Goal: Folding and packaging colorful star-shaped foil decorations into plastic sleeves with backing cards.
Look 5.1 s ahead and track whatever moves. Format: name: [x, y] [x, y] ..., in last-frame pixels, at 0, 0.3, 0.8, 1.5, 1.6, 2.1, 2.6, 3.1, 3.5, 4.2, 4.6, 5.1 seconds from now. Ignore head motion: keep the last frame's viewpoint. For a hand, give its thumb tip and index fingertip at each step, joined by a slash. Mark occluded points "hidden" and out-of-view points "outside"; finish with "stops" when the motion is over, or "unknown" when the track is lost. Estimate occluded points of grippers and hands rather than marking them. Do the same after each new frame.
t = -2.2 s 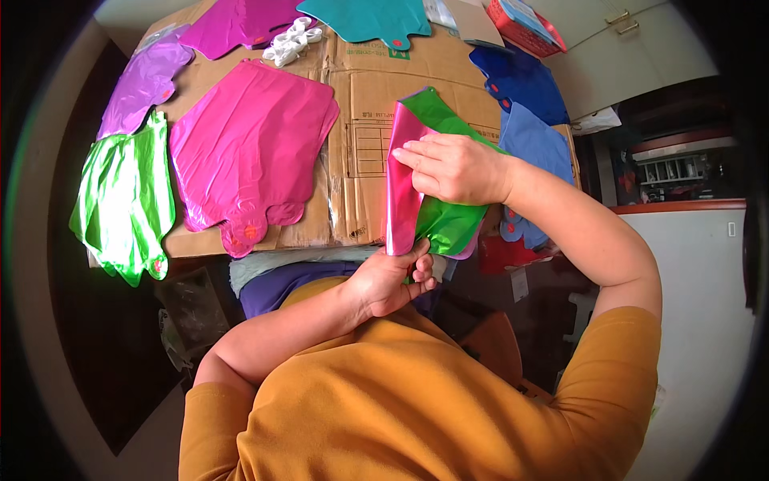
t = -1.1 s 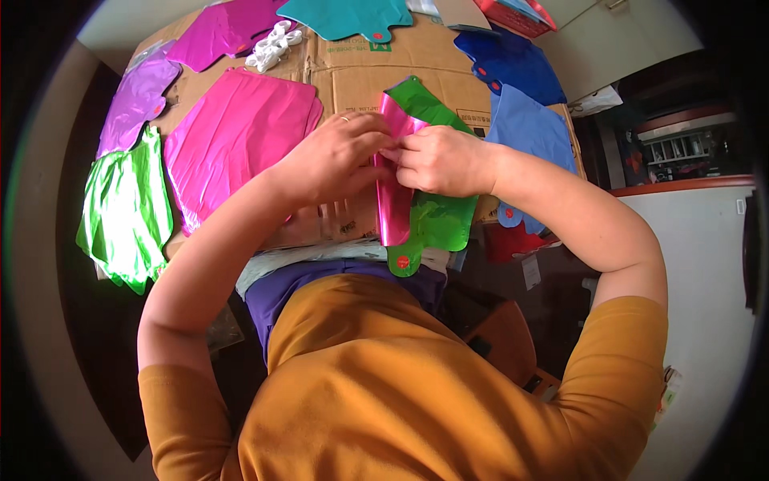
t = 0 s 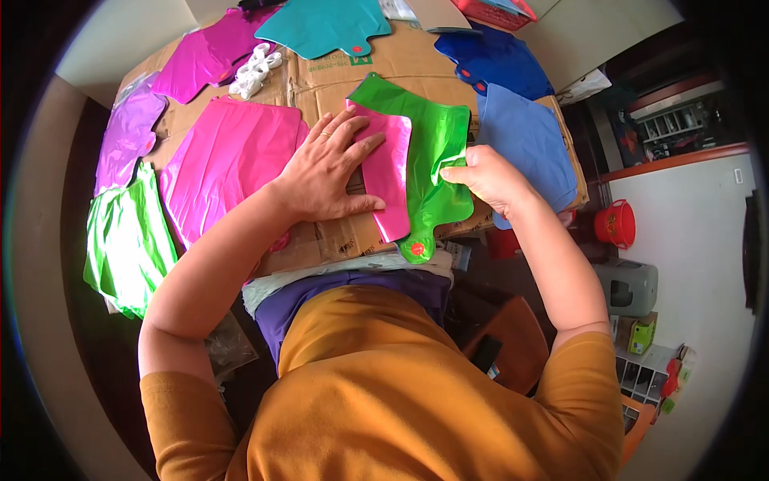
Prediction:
pink and green stack of foil balloons: [408, 166] [407, 163] [407, 165] [408, 163] [410, 163] [393, 163] stops
left hand: [380, 202]/[384, 131] [383, 203]/[387, 129] [381, 213]/[390, 128] [381, 211]/[387, 126] [382, 211]/[390, 125] [385, 212]/[386, 113] stops
right hand: [441, 172]/[437, 173] [438, 171]/[434, 172] [447, 203]/[440, 195] [446, 171]/[445, 170] [448, 128]/[445, 135] [414, 133]/[416, 132] [379, 163]/[386, 139] [393, 137]/[394, 100] [388, 137]/[398, 98] [384, 164]/[398, 114] [381, 192]/[392, 140] [382, 194]/[390, 142]

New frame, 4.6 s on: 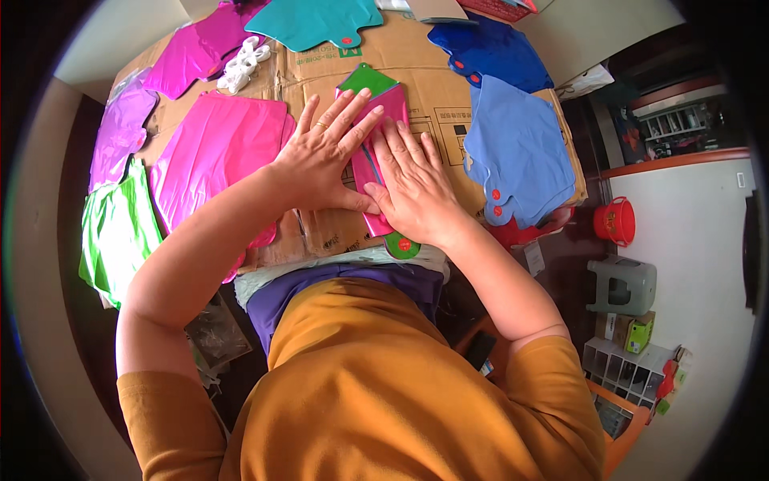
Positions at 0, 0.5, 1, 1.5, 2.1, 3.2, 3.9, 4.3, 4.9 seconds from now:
pink and green stack of foil balloons: [382, 156] [382, 156] [381, 156] [380, 155] [382, 155] [379, 157] [381, 163] [382, 173] [372, 280]
left hand: [374, 202]/[378, 106] [368, 208]/[378, 109] [369, 206]/[372, 117] [367, 206]/[371, 118] [373, 208]/[367, 116] [366, 210]/[374, 123] [368, 209]/[377, 117] [376, 186]/[383, 172] [335, 233]/[353, 243]
right hand: [369, 187]/[381, 134] [370, 189]/[379, 135] [370, 189]/[378, 138] [384, 162]/[387, 117] [379, 162]/[386, 110] [395, 224]/[391, 156] [390, 142]/[390, 146] [396, 185]/[387, 184] [429, 233]/[408, 226]

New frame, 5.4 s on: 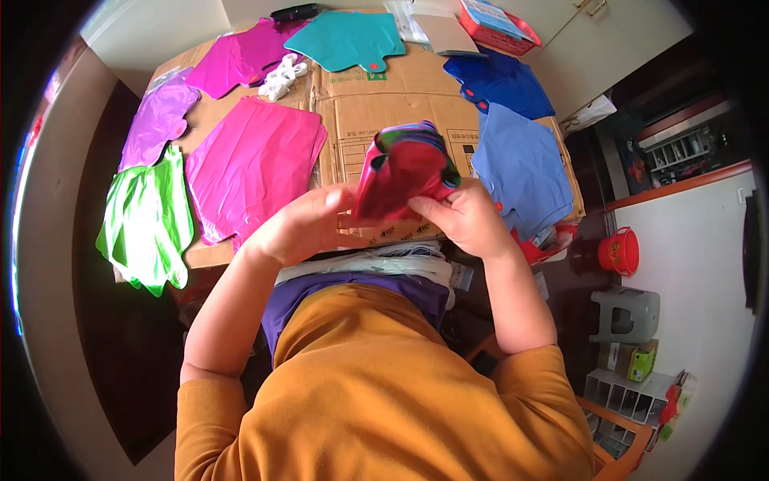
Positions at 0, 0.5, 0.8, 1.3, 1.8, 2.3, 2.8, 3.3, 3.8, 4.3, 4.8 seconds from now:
pink and green stack of foil balloons: [405, 174] [382, 216] [387, 223] [392, 247] [395, 202] [388, 190] [396, 181] [488, 124] [502, 142] [465, 142] [380, 236]
brown backing card with blue barcode flap: [447, 34] [447, 34] [447, 34] [447, 34] [447, 34] [447, 34] [447, 34] [447, 34] [450, 38] [395, 153] [376, 220]
left hand: [354, 201]/[383, 190] [380, 221]/[386, 213] [389, 234]/[391, 224] [365, 209]/[391, 215] [351, 201]/[381, 204] [361, 196]/[368, 197] [355, 177]/[363, 166] [437, 40]/[431, 42] [451, 47]/[445, 50] [366, 204]/[374, 197] [357, 289]/[353, 272]
right hand: [413, 208]/[404, 193] [415, 210]/[395, 204] [413, 202]/[400, 215] [426, 225]/[409, 223] [408, 216]/[404, 199] [409, 212]/[396, 221] [409, 199]/[398, 187] [492, 138]/[489, 133] [506, 153]/[504, 145] [477, 157]/[478, 159] [392, 246]/[390, 240]

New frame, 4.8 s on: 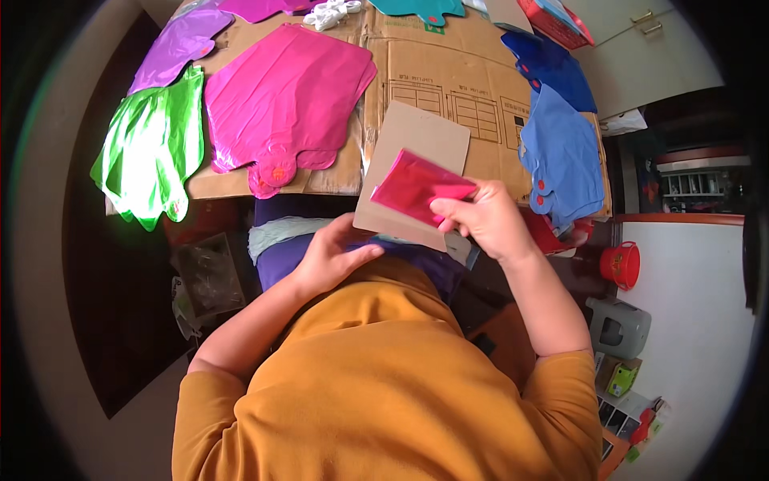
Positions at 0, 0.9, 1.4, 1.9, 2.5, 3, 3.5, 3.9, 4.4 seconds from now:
pink and green stack of foil balloons: [421, 190] [405, 190] [407, 194] [419, 188] [407, 188] [408, 184] [410, 192] [411, 192] [409, 211]
brown backing card with blue barcode flap: [415, 174] [433, 165] [434, 171] [427, 173] [426, 166] [421, 164] [416, 172] [420, 172] [415, 184]
small white ribbon bundle: hidden hidden hidden hidden hidden hidden [319, 23] [424, 27] [441, 184]
left hand: [381, 247]/[378, 227] [399, 208]/[402, 203] [398, 207]/[405, 206] [396, 197]/[407, 201] [385, 199]/[396, 201] [399, 203]/[406, 197] [397, 209]/[408, 205] [393, 210]/[406, 202] [391, 226]/[405, 217]
right hand: [433, 204]/[430, 196] [401, 220]/[386, 155] [408, 229]/[393, 163] [461, 167]/[450, 136] [408, 224]/[383, 167] [413, 213]/[376, 164] [312, 21]/[326, 12] [437, 13]/[433, 17] [442, 178]/[442, 177]

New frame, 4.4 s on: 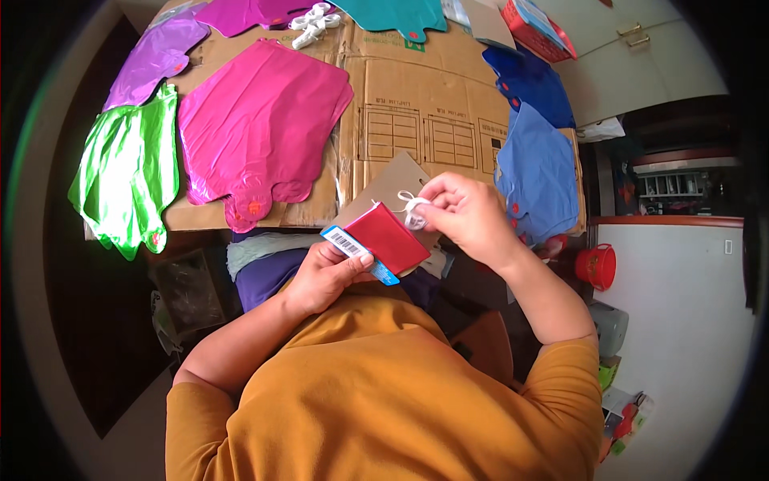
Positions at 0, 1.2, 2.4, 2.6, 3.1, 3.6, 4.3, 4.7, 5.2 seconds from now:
pink and green stack of foil balloons: [384, 239] [375, 222] [359, 131] [363, 123] [316, 137] [333, 197] [451, 286] [419, 270] [420, 266]
brown backing card with blue barcode flap: [390, 214] [383, 200] [375, 110] [380, 104] [340, 106] [345, 170] [447, 263] [403, 251] [407, 250]
clear plastic sleeve: hidden hidden [447, 14] [459, 18] outside [426, 171] [413, 163] [419, 160] [422, 159]
left hand: [367, 254]/[380, 245] [364, 243]/[372, 232] [345, 144]/[354, 154] [347, 136]/[357, 145] [302, 161]/[302, 167] [321, 223]/[326, 229] [358, 263]/[357, 252] [385, 158]/[386, 151] [386, 169]/[392, 159]
right hand: [417, 208]/[417, 206] [383, 233]/[375, 228] [456, 1]/[473, 2] [472, 3]/[479, 5] outside [416, 108]/[431, 122] [461, 293]/[454, 283] [440, 276]/[436, 274] [441, 271]/[432, 268]

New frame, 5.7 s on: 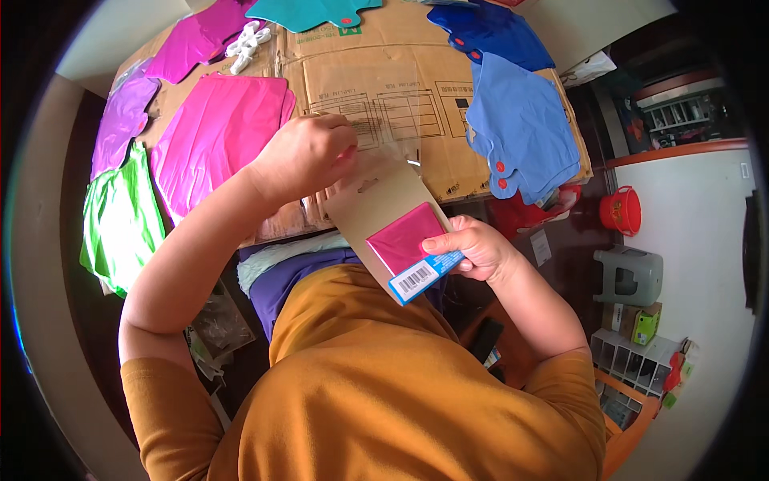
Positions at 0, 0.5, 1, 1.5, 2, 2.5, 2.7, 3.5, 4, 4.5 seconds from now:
pink and green stack of foil balloons: [407, 239] [408, 230] [432, 258] [411, 250] [416, 242] [410, 237] [402, 232] [396, 220] [395, 219] [390, 235]
brown backing card with blue barcode flap: [392, 222] [398, 211] [414, 245] [393, 237] [406, 225] [403, 221] [395, 215] [390, 203] [391, 202] [385, 220]
clear plastic sleeve: [375, 138] [380, 136] [379, 141] [384, 138] [393, 137] [391, 146] [386, 143] [382, 143] [385, 139] [382, 162]
left hand: [343, 154]/[344, 146] [334, 180]/[349, 151] [336, 180]/[342, 162] [347, 164]/[341, 168] [348, 171]/[358, 163] [345, 191]/[375, 165] [341, 197]/[366, 167] [349, 193]/[343, 188] [380, 188]/[375, 187] [364, 214]/[375, 199]
right hand: [427, 243]/[422, 239] [425, 239]/[429, 238] [450, 260]/[445, 259] [432, 249]/[429, 252] [432, 248]/[426, 246] [424, 245]/[420, 243] [415, 240]/[413, 243] [410, 227]/[407, 227] [404, 226]/[400, 223] [403, 245]/[396, 229]

